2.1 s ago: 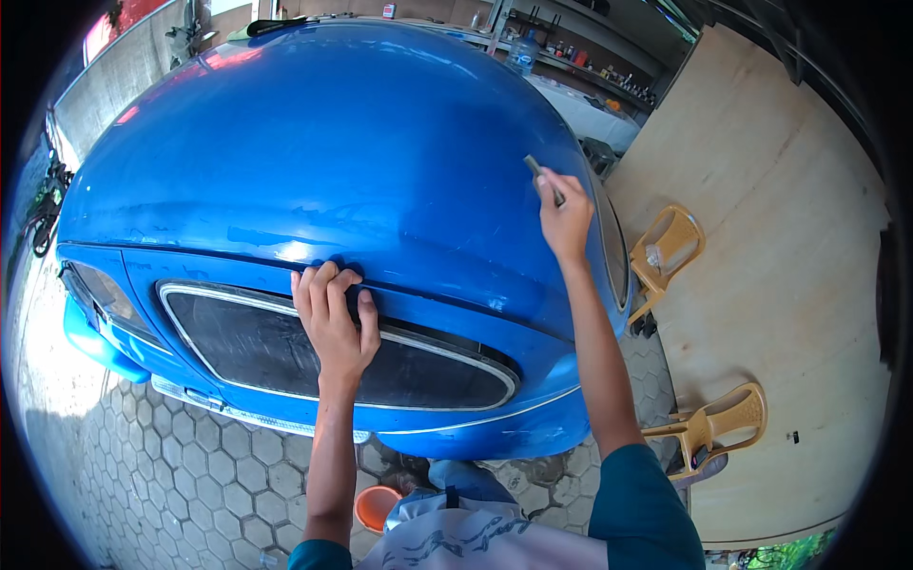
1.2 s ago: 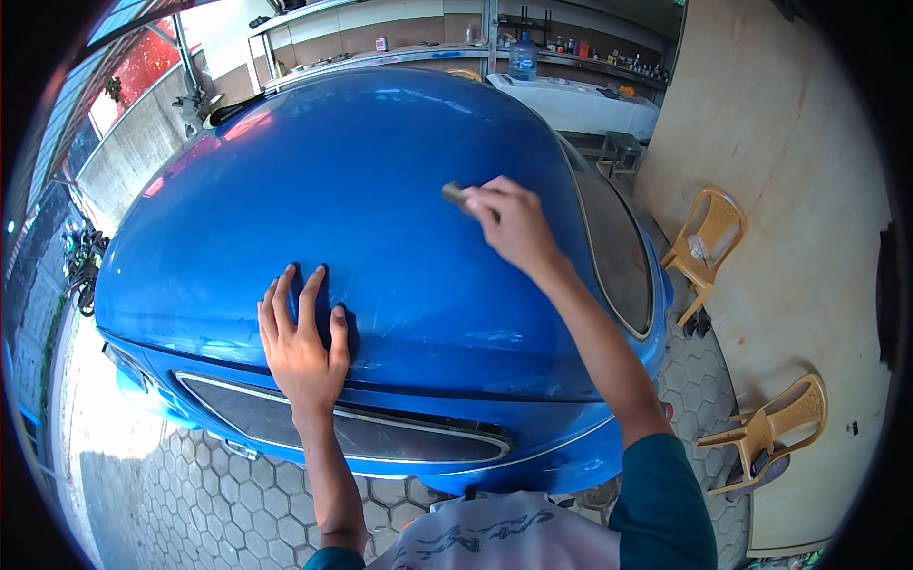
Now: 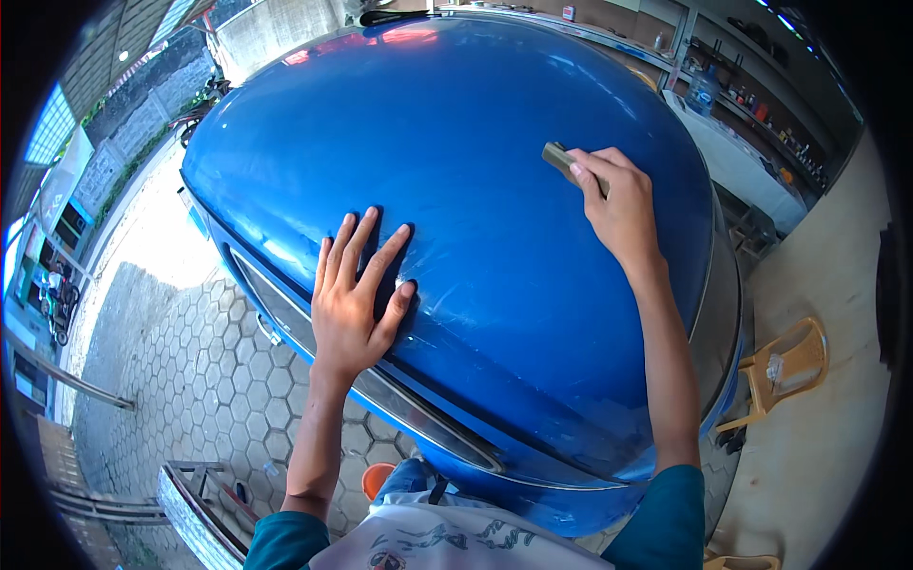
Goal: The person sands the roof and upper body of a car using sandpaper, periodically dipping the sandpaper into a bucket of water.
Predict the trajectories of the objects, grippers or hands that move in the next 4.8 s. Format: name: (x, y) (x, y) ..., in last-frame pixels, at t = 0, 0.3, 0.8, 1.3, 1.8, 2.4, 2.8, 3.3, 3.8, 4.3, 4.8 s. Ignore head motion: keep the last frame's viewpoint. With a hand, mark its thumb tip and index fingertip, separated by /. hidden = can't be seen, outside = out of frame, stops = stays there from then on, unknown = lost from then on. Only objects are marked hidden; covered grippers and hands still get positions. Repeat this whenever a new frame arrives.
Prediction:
folded gray-brown sandpaper: (569, 167) (391, 306) (397, 294) (359, 307) (521, 329) (507, 262) (494, 138) (506, 95) (513, 125) (530, 130) (491, 145)
left hand: (410, 281)/(400, 231) (384, 301)/(381, 260) (282, 270)/(280, 259) (248, 249)/(256, 241) (238, 230)/(246, 233) (243, 194)/(251, 204) (330, 145)/(350, 114) (374, 118)/(402, 90) (356, 131)/(382, 97) (350, 140)/(378, 101) (351, 140)/(379, 103)
right hand: (575, 174)/(565, 159) (403, 328)/(394, 315) (416, 303)/(395, 285) (368, 315)/(357, 299) (530, 333)/(531, 318) (520, 278)/(518, 261) (499, 140)/(498, 135) (508, 98)/(508, 89) (515, 131)/(516, 122) (529, 135)/(530, 123) (503, 139)/(502, 125)

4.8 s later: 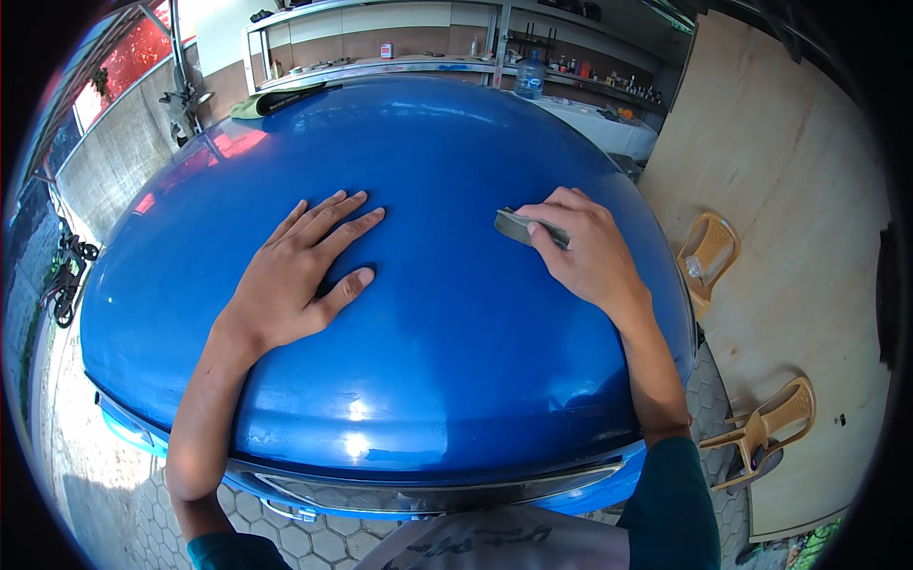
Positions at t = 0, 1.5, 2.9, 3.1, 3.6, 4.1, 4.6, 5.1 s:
folded gray-brown sandpaper: (524, 229) (516, 258) (440, 349) (502, 212) (469, 215) (498, 313) (488, 290) (621, 379)
left hand: (365, 271)/(371, 213) (367, 269)/(373, 210) (373, 285)/(383, 221) (370, 283)/(380, 222) (372, 267)/(380, 221) (348, 278)/(340, 231) (355, 279)/(342, 237) (331, 433)/(321, 391)
right hand: (538, 221)/(525, 207) (505, 256)/(497, 246) (440, 357)/(428, 339) (489, 206)/(480, 198) (456, 210)/(450, 200) (489, 311)/(475, 296) (502, 315)/(481, 274) (641, 389)/(633, 352)

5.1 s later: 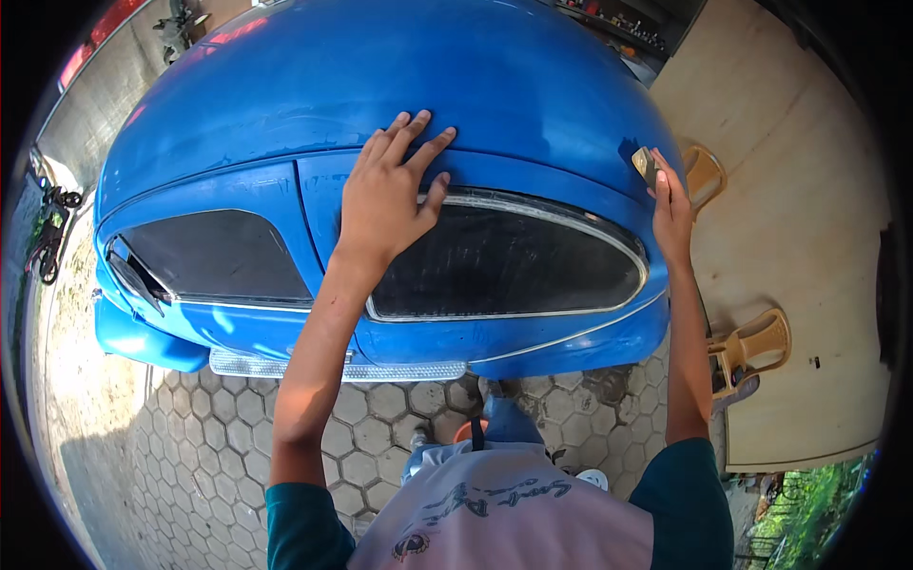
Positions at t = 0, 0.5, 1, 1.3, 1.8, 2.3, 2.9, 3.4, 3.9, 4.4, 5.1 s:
folded gray-brown sandpaper: (646, 168) (554, 428) (505, 478) (493, 463) (481, 457) (468, 451) (608, 150) (486, 60) (508, 65) (483, 86) (429, 38)
left hand: (437, 174)/(445, 125) (364, 378)/(364, 365) (360, 507)/(362, 506) (434, 464)/(435, 462) (445, 482)/(444, 481) (422, 479)/(423, 477) (358, 483)/(360, 479) (326, 377)/(334, 372) (286, 369)/(297, 365) (325, 217)/(341, 208) (343, 93)/(326, 68)
right hand: (663, 171)/(652, 153) (557, 423)/(563, 414) (498, 483)/(504, 472) (485, 463)/(488, 461) (458, 453)/(456, 451) (472, 445)/(467, 445) (614, 179)/(610, 146) (484, 74)/(501, 47) (462, 59)/(480, 38) (475, 116)/(452, 84) (427, 64)/(393, 47)

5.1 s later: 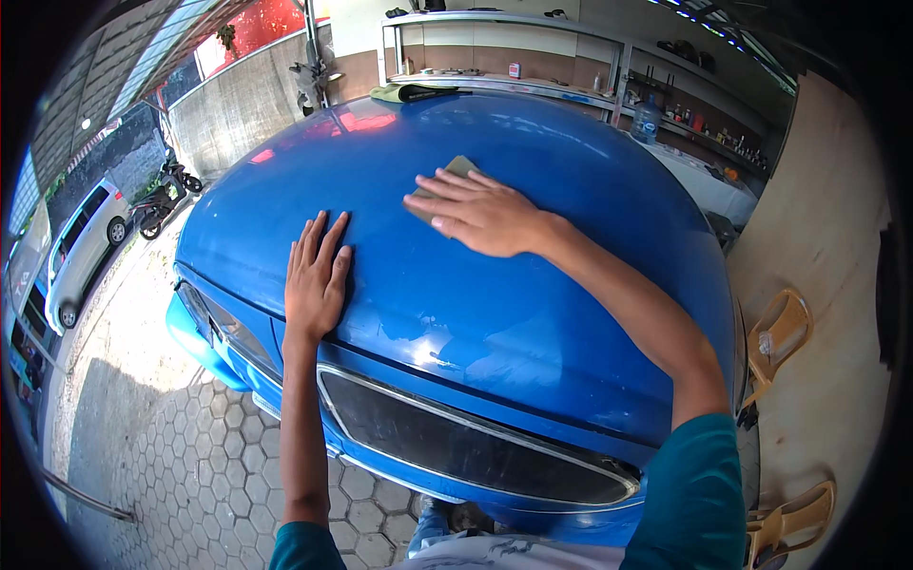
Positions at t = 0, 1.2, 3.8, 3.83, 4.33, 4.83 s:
folded gray-brown sandpaper: (445, 191) (501, 130) (474, 321) (506, 328) (633, 385) (650, 387)
left hand: (345, 247)/(343, 215) (348, 243)/(348, 210) (297, 454)/(301, 459) (298, 445)/(303, 448) (340, 536)/(340, 545) (347, 484)/(348, 490)
right hand: (434, 223)/(410, 198) (481, 127)/(479, 113) (462, 323)/(481, 283) (499, 335)/(518, 298) (632, 405)/(640, 385) (641, 414)/(650, 395)

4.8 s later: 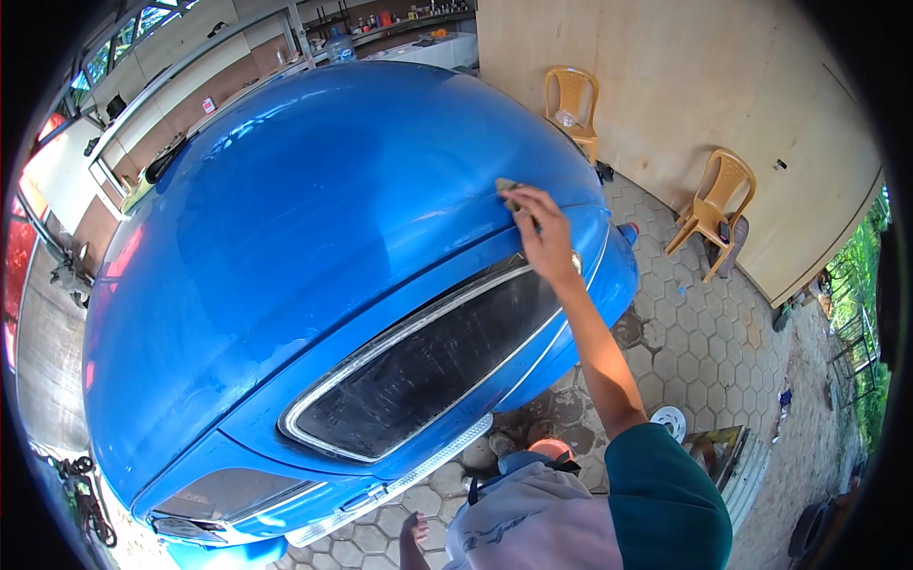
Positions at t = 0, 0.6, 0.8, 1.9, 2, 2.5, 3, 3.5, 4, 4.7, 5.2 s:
folded gray-brown sandpaper: (509, 194) (554, 187) (510, 201) (364, 301) (279, 323) (240, 314) (212, 398) (199, 354) (205, 397) (156, 381) (182, 423)
left hand: (422, 511)/(428, 514) (434, 519)/(436, 522) (435, 519)/(437, 521) (407, 544)/(412, 541) (404, 544)/(410, 542) (414, 546)/(421, 544) (407, 522)/(412, 525) (433, 547)/(435, 550) (401, 522)/(407, 521) (425, 542)/(430, 541) (425, 540)/(429, 536)
right hand: (524, 215)/(515, 198) (553, 206)/(545, 186) (523, 221)/(508, 202) (356, 314)/(347, 296) (297, 349)/(284, 329) (242, 345)/(238, 317) (217, 414)/(199, 394) (210, 373)/(192, 348) (213, 417)/(195, 392) (173, 416)/(158, 394) (194, 432)/(172, 423)

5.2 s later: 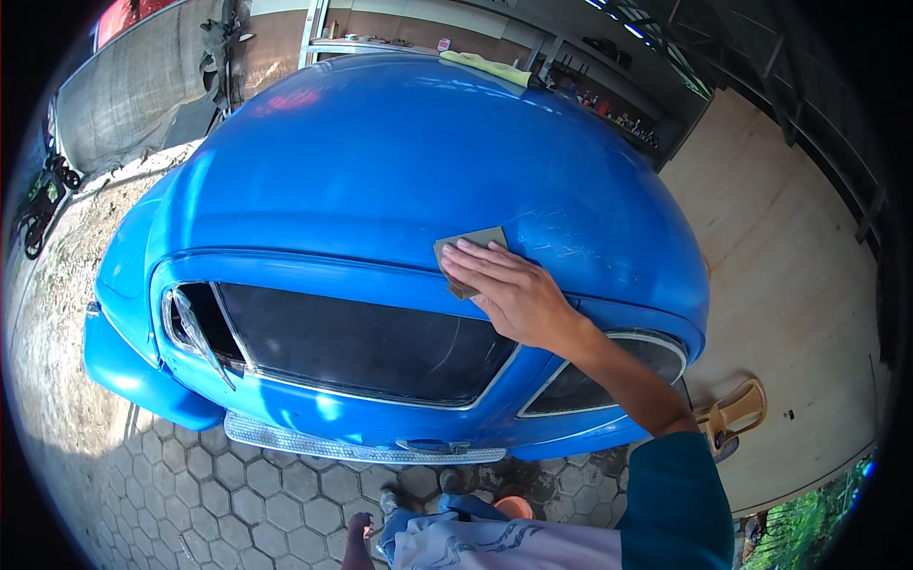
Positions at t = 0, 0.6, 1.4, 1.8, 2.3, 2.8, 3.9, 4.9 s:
folded gray-brown sandpaper: (472, 259) (504, 228) (428, 213) (419, 239) (626, 224) (650, 210) (566, 206) (561, 155)
left hand: (378, 518)/(381, 516) (362, 515)/(364, 516) (366, 524)/(369, 525) (373, 524)/(377, 526) (374, 507)/(376, 512) (380, 420)/(388, 414) (528, 231)/(512, 189) (535, 247)/(498, 209)
right hand: (472, 277)/(454, 247) (497, 264)/(481, 236) (415, 254)/(399, 226) (418, 269)/(398, 237) (616, 246)/(611, 225) (629, 221)/(625, 203) (572, 213)/(554, 192) (572, 153)/(557, 136)

